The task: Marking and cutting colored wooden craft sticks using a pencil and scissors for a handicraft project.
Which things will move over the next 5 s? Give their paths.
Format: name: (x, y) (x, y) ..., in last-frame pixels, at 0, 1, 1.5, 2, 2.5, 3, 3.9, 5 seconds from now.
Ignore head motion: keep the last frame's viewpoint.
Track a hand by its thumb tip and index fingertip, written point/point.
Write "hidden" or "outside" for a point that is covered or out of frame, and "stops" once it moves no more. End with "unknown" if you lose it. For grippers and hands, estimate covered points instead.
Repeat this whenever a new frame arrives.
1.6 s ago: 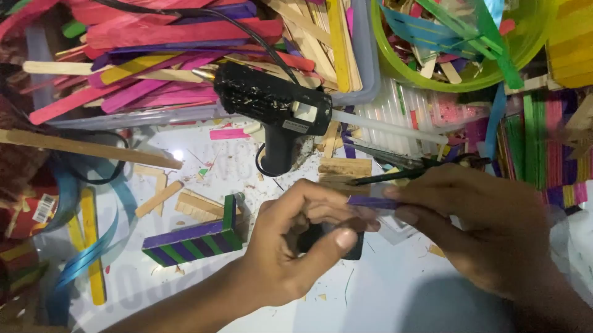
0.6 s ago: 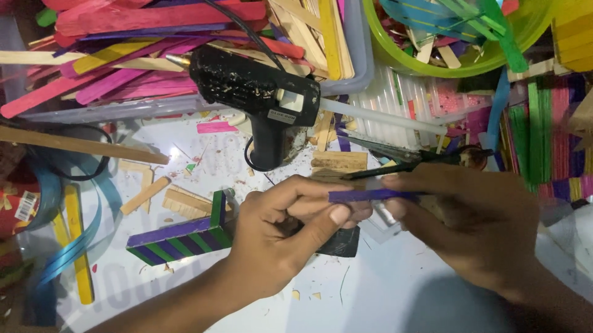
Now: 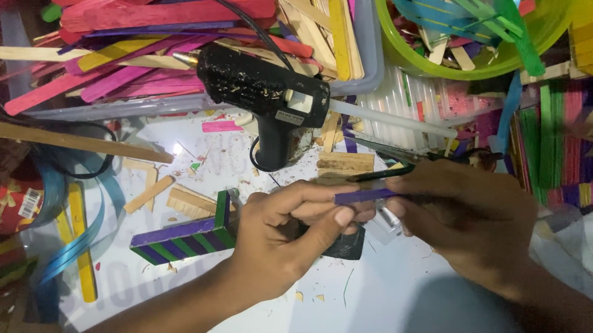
purple craft stick: (372, 195) (372, 201) (373, 203) (370, 206) (371, 206) (367, 206) stops
clear plastic set square: (385, 217) (382, 226) (382, 227) (380, 230) stops
left hand: (348, 217)/(355, 191) (348, 218)/(355, 190) (346, 219)/(356, 193) (352, 224)/(353, 198) (353, 222)/(353, 198) (350, 220)/(347, 204) stops
right hand: (393, 207)/(393, 181) (392, 213)/(395, 187) (389, 215)/(393, 187) (387, 218)/(392, 193) (387, 215)/(392, 196) (380, 218)/(386, 199) (387, 220)/(380, 201) (384, 216)/(381, 196)

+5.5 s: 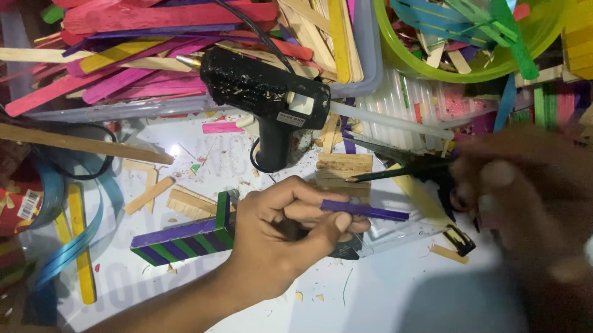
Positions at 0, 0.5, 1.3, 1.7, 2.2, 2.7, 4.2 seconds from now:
purple craft stick: (365, 211) (368, 218) (363, 212) (358, 205) (356, 207) (351, 213) (345, 203)
dark green pencil: (422, 168) (425, 168) (549, 192) (502, 213) (453, 230) (447, 231) (474, 232)
clear plastic set square: (378, 231) (380, 239) (378, 235) (379, 231) (378, 231) (373, 235) (365, 225)
left hand: (344, 222)/(341, 214) (347, 229)/(344, 219) (343, 222)/(341, 213) (339, 215)/(337, 204) (341, 221)/(338, 204) (344, 223)/(329, 215) (342, 212)/(324, 204)
right hand: (491, 162)/(462, 147) (436, 181)/(439, 147) (459, 181)/(483, 213) (398, 224)/(415, 196) (388, 211)/(396, 192) (393, 211)/(398, 194) (430, 234)/(405, 217)

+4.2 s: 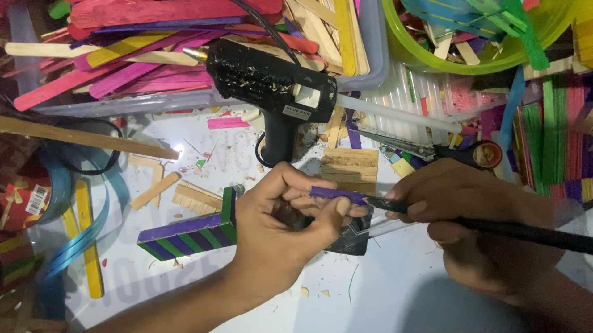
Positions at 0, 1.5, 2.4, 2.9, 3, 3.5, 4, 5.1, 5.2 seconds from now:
purple craft stick: (350, 197) (351, 196) (351, 196) (352, 196) (352, 196) (356, 198) (353, 196) (374, 194) (375, 193)
dark green pencil: (482, 225) (482, 226) (482, 228) (483, 226) (483, 228) (503, 208) (450, 222) (442, 221) (441, 221)
left hand: (347, 206)/(329, 198) (348, 208)/(329, 199) (347, 206)/(328, 198) (347, 205)/(331, 199) (348, 207)/(331, 198) (349, 208)/(332, 198) (344, 207)/(333, 192) (363, 228)/(353, 187) (352, 222)/(356, 183)
right hand: (437, 227)/(411, 211) (441, 224)/(410, 218) (442, 228)/(415, 213) (438, 228)/(409, 217) (438, 225)/(411, 213) (482, 209)/(464, 193) (381, 218)/(387, 195) (392, 208)/(412, 164) (393, 204)/(410, 164)

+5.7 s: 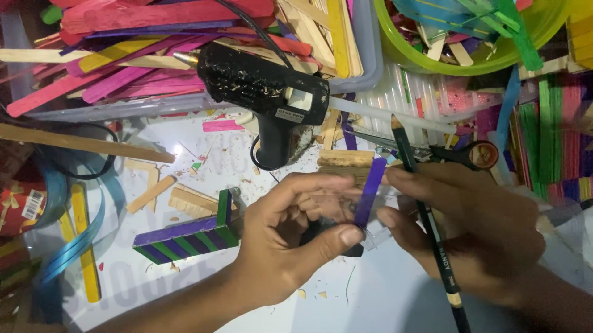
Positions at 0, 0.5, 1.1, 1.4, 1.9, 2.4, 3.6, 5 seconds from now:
purple craft stick: (369, 194) (359, 197) (353, 197) stops
dark green pencil: (430, 224) (420, 227) (409, 226) (409, 226) (408, 226) (407, 226) (401, 220) (399, 217)
left hand: (355, 236)/(347, 183) (355, 228)/(355, 185) (348, 219)/(346, 187) stops
right hand: (384, 207)/(400, 176) (375, 213)/(388, 182) (370, 220)/(379, 182) (371, 221)/(380, 183) (370, 220)/(380, 185) (370, 217)/(379, 185) (371, 220)/(378, 183) (370, 220)/(374, 173)

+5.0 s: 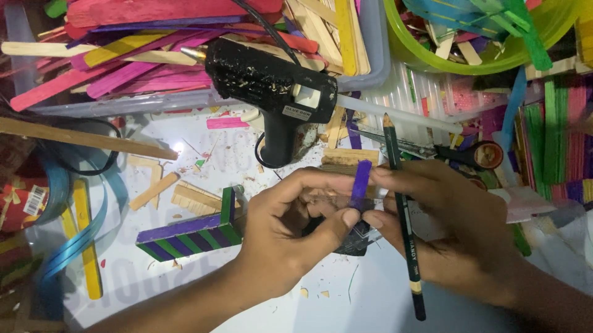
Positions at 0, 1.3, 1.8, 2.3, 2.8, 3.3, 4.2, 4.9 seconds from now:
dark green pencil: (404, 216) (404, 217) (400, 219) (399, 219) (463, 203) (489, 231) stops
right hand: (374, 219)/(380, 172) (375, 221)/(383, 176) (370, 221)/(379, 179) (370, 222)/(381, 179) (431, 194)/(431, 166) (428, 228)/(405, 207) (414, 224)/(394, 210) (411, 225)/(389, 212)

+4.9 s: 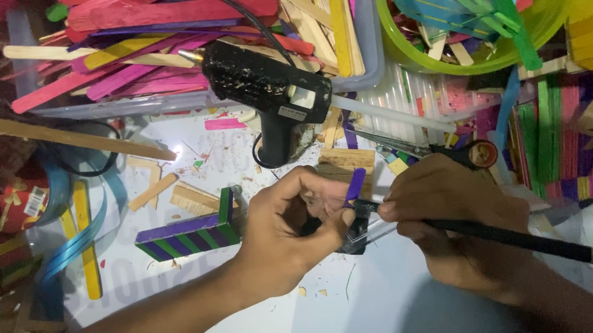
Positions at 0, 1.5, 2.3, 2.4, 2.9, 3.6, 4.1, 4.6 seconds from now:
purple craft stick: (352, 196) (351, 197) (350, 195) (351, 195) (343, 191) (343, 196) (345, 195) (338, 190)
dark green pencil: (473, 228) (470, 238) (458, 225) (435, 232) (544, 169) (364, 235) stops
black-handled scissors: (427, 151) (427, 151) (427, 151) (427, 151) (427, 151) (427, 151) (430, 153) (427, 178)
clear plastic set square: (362, 218) (361, 219) (362, 215) (363, 215) (435, 194) (395, 221) stops
left hand: (352, 214)/(348, 195) (350, 215)/(347, 197) (349, 213)/(344, 193) (348, 214)/(345, 194) (342, 213)/(340, 192) (339, 207)/(344, 189) (336, 199)/(349, 185) (327, 194)/(333, 184)
right hand: (405, 223)/(383, 210) (401, 233)/(381, 212) (410, 214)/(396, 198) (371, 235)/(385, 202) (492, 176)/(506, 175) (466, 194)/(438, 171) (464, 183)/(450, 158) (473, 209)/(448, 181)

